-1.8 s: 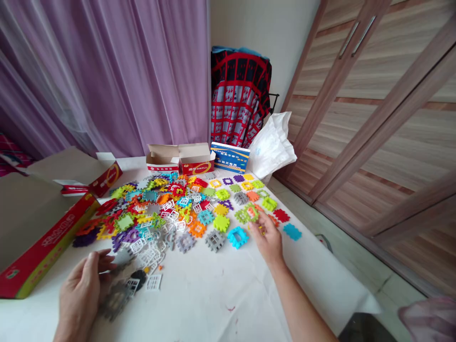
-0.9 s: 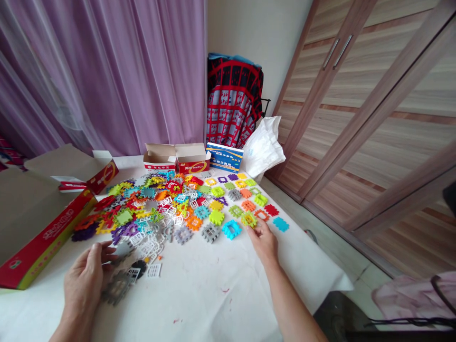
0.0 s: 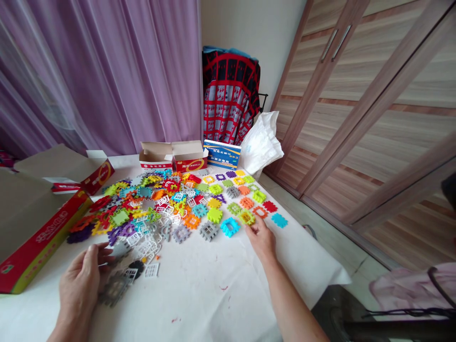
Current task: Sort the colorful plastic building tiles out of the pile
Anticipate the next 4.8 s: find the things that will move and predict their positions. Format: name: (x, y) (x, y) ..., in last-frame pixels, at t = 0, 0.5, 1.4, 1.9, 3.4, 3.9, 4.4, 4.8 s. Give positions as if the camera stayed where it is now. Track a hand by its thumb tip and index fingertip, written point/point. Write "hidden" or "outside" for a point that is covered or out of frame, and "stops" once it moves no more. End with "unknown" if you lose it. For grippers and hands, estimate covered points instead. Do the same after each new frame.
green open-frame tile: (247, 218) (246, 218) (228, 228) (195, 247) hidden hidden hidden hidden
solid green tile: (120, 218) (120, 218) (120, 218) (120, 218) (123, 214) (139, 238) (157, 243) (160, 242)
left hand: (99, 243)/(109, 246) (100, 243)/(110, 246) (97, 244)/(108, 248) (100, 243)/(111, 246) (81, 245)/(87, 243) (132, 242)/(137, 252) (150, 248)/(152, 258) (156, 250)/(155, 261)
right hand: (246, 224)/(252, 214) (245, 224)/(251, 215) (224, 234)/(231, 223) (197, 257)/(203, 244) (120, 218)/(121, 220) (151, 238)/(150, 227) (163, 256)/(169, 235) (169, 254)/(172, 238)

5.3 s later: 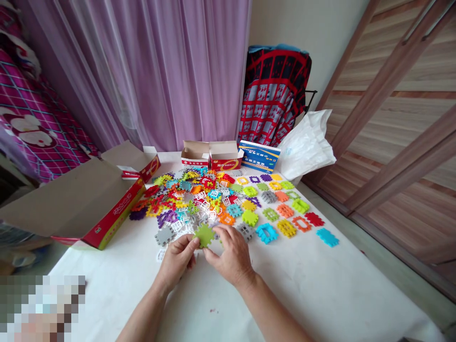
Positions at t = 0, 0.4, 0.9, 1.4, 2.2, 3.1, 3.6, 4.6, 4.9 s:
solid green tile: (204, 235) (258, 188) (263, 184) stops
solid gray tile: (189, 198) (189, 198) (189, 198) (189, 198) (189, 198) (194, 228) (208, 239) (236, 232) (232, 235)
solid gray tile: (165, 236) (165, 236) (165, 236) (165, 236) (165, 236) (165, 236) (165, 236) (160, 235) (154, 228)
left hand: (200, 238)/(199, 247) (170, 226)/(177, 229) (175, 227)/(180, 233) (174, 227)/(178, 234) (156, 223)/(157, 222) (183, 225)/(187, 238) (200, 238)/(197, 248) (165, 238)/(157, 231) (156, 235)/(149, 222)
right hand: (208, 245)/(211, 229) (257, 196)/(262, 191) (262, 186)/(268, 185) (262, 186)/(269, 186) (198, 191)/(192, 189) (201, 231)/(192, 235) (210, 250)/(214, 228) (237, 240)/(244, 228) (232, 245)/(238, 231)

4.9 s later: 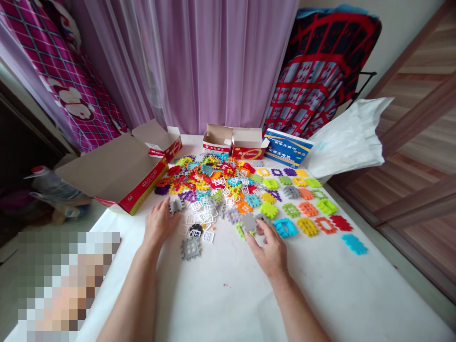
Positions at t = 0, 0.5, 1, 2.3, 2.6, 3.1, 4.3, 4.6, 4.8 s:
solid gray tile: (249, 222) (250, 220) (251, 221) (314, 224) (308, 224) (301, 225) (261, 163) stops
gray open-frame tile: (191, 248) (181, 247) (215, 232) (226, 230) stops
left hand: (177, 211)/(170, 198) (187, 249)/(189, 244) (224, 221)/(222, 228) (181, 216)/(179, 213) stops
right hand: (249, 232)/(256, 220) (250, 231)/(257, 219) (252, 232)/(257, 220) (312, 232)/(318, 228) (305, 231)/(311, 227) (300, 233)/(305, 227) (260, 163)/(266, 164) (255, 162)/(263, 164) (256, 162)/(263, 164)

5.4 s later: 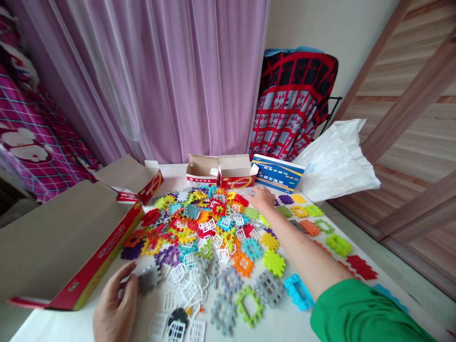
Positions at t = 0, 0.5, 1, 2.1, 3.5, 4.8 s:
solid gray tile: (148, 277) (146, 280) (151, 292) (298, 331) (357, 305) (257, 192)
left hand: (135, 276)/(132, 266) (149, 285)/(144, 270) (147, 292)/(146, 276) (268, 315)/(257, 295) (214, 303)/(210, 287) unknown
right hand: (248, 194)/(250, 192) (262, 288)/(253, 283) (263, 313)/(253, 308) outside/(301, 312) (359, 317)/(369, 307) (254, 194)/(262, 189)

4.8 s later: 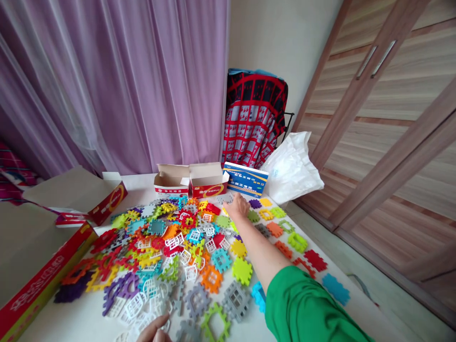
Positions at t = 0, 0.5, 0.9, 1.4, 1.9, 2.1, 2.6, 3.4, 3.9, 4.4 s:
solid turquoise tile: (157, 228) (157, 228) (157, 228) (157, 228) (157, 228) (158, 227) (158, 291) (171, 311) (226, 274) (266, 273)
right hand: (226, 202)/(233, 196) (220, 200)/(227, 196) (228, 202)/(232, 198) (214, 227)/(210, 224) (157, 240)/(154, 227) (159, 231)/(156, 229) (159, 287)/(155, 270) (171, 334)/(183, 300) (228, 292)/(236, 273) (267, 286)/(273, 274)

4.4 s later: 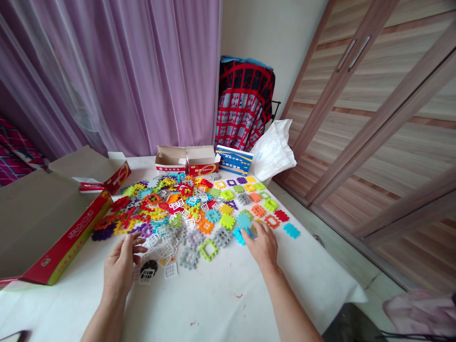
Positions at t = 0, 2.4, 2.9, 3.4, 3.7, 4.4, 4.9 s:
solid turquoise tile: (244, 221) (224, 176) stops
orange open-frame tile: hidden (151, 203) (151, 203) (151, 203) (151, 203) (151, 204) (169, 234)
right hand: (243, 228)/(249, 223) (223, 176)/(228, 178) (221, 178)/(222, 176) (224, 175)/(224, 174) (197, 188)/(194, 188) (148, 206)/(155, 200) (169, 242)/(169, 225)

